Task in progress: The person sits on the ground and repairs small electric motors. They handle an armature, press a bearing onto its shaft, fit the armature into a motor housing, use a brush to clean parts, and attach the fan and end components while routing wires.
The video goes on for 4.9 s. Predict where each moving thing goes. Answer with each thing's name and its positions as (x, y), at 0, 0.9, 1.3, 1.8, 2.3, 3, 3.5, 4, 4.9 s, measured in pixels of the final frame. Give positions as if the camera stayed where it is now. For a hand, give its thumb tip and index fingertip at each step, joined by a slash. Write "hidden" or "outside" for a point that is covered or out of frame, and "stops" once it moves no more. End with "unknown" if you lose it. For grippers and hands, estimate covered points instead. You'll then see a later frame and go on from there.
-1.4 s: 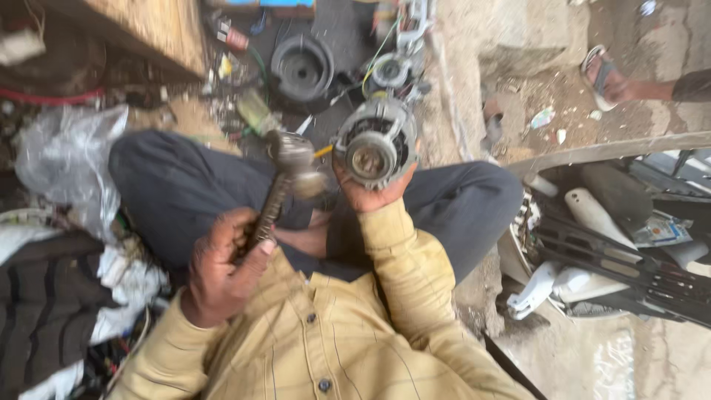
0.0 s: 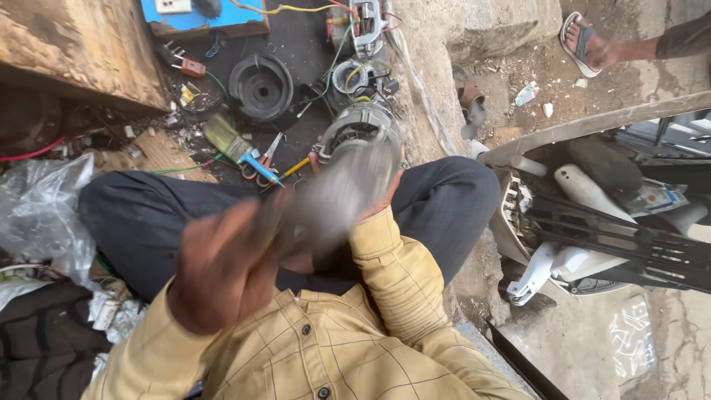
metal hammer: (302, 213) (159, 255) (102, 307) (98, 319) (90, 340) (90, 340) hidden hidden hidden
electric motor with loose wires: (360, 139) (360, 149) (334, 166) (306, 200) (275, 235) (266, 247) (134, 279) (126, 279) (129, 216)
left hand: (293, 234)/(300, 197) (172, 278)/(154, 257) (118, 318)/(94, 305) (185, 285)/(124, 252) (299, 256)/(252, 212) (274, 242)/(226, 202) (179, 274)/(142, 245) (153, 288)/(131, 251) (183, 248)/(92, 196)
right hand: (398, 148)/(353, 126) (410, 145)/(364, 116) (396, 157)/(352, 126) (342, 219)/(319, 156) (286, 290)/(275, 177) (277, 299)/(279, 191) (312, 154)/(318, 136) (301, 163)/(305, 162) (270, 167)/(276, 155)

